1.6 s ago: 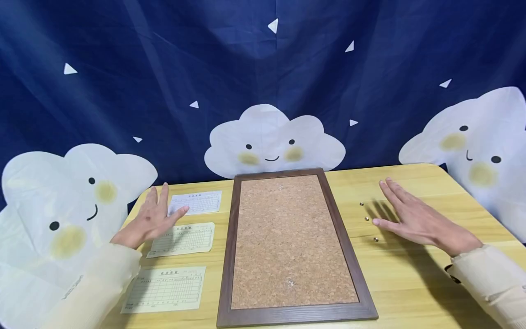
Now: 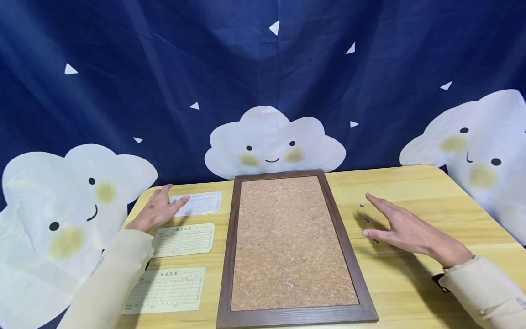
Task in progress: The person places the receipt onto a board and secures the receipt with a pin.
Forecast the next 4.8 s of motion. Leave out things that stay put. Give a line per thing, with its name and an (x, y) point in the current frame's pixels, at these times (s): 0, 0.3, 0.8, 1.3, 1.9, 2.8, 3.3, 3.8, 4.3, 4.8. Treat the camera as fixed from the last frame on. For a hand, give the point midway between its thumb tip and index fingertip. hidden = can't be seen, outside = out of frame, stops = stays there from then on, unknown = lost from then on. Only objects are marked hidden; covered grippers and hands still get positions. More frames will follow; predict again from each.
left hand: (176, 190) (176, 191) (177, 195) (176, 200) (174, 204) (174, 207) (174, 208) (172, 205) (170, 199) (167, 194)
right hand: (364, 213) (360, 214) (357, 217) (352, 222) (347, 226) (342, 232) stops

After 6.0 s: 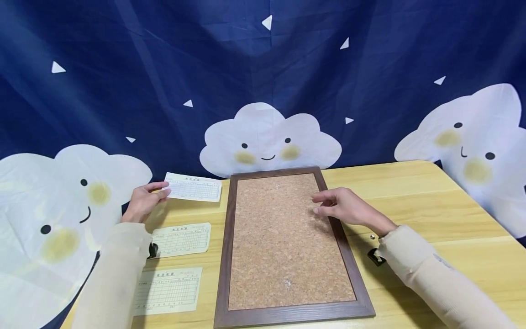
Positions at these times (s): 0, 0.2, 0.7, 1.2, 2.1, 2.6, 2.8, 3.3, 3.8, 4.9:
white paper receipt: (193, 187) (194, 187) (198, 186) (201, 184) (207, 180) (208, 178) (209, 178) (212, 178) (215, 177) (223, 174)
left hand: (166, 187) (168, 187) (171, 185) (173, 184) (179, 181) (181, 180) (182, 180) (184, 180) (188, 178) (195, 176)
right hand: (313, 204) (309, 202) (299, 196) (291, 192) (281, 185) (273, 183) (271, 183) (264, 180) (261, 179) (251, 180)

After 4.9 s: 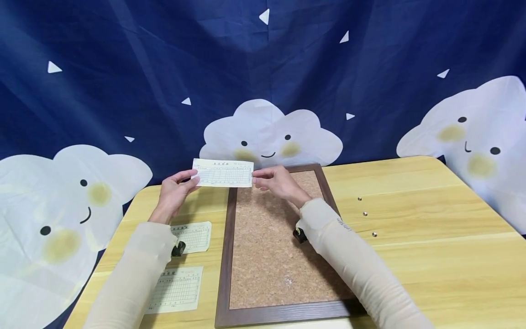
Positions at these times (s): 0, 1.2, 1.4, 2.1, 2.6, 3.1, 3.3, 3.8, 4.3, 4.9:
white paper receipt: (223, 173) (232, 171) (234, 171) (241, 168) (249, 165) (256, 164) (257, 163) (262, 162) (266, 161) (272, 162)
left hand: (195, 175) (202, 176) (205, 175) (212, 172) (220, 169) (226, 167) (229, 167) (233, 166) (238, 165) (245, 165)
right hand: (251, 178) (257, 171) (259, 171) (267, 168) (275, 167) (282, 166) (284, 165) (289, 165) (293, 163) (299, 162)

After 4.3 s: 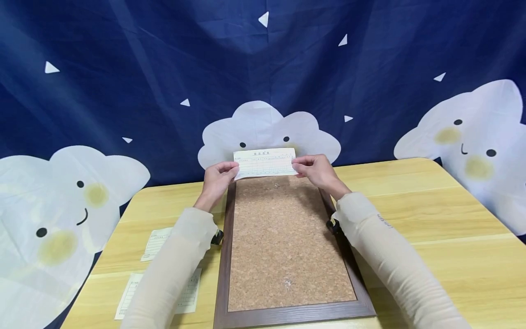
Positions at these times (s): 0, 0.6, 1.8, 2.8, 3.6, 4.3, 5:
white paper receipt: (265, 163) (271, 163) (272, 168) (273, 174) (273, 179) (275, 182) (274, 185)
left hand: (236, 166) (244, 166) (245, 170) (248, 176) (249, 182) (250, 185) (249, 187)
right hand: (292, 165) (298, 164) (297, 168) (298, 173) (298, 179) (298, 182) (298, 185)

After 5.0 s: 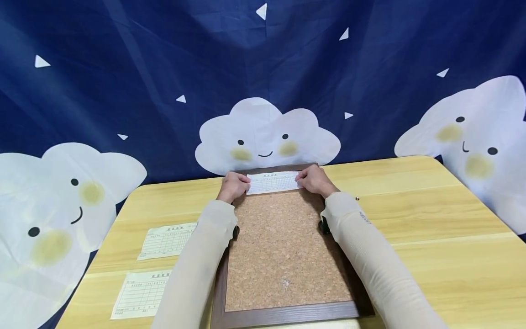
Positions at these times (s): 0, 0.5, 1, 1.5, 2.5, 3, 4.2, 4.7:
right hand: (297, 183) (298, 184) (298, 185) (298, 188) (298, 188) (302, 185) (322, 177) (333, 176)

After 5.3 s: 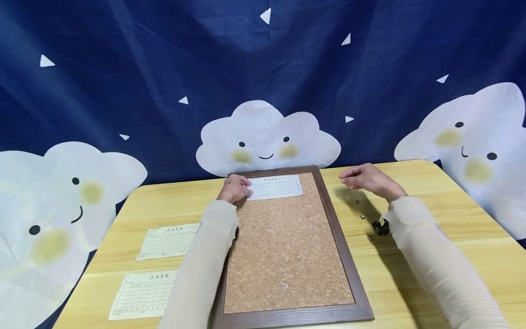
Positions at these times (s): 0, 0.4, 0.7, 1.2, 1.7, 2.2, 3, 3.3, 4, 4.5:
small metal pin: (358, 202) (358, 202) (358, 202) (358, 202) (357, 201) (357, 201) (355, 197) (354, 194) (350, 187) (344, 186)
right hand: (341, 180) (348, 184) (351, 187) (356, 195) (357, 202) (356, 203) (354, 197) (353, 194) (348, 188) (343, 186)

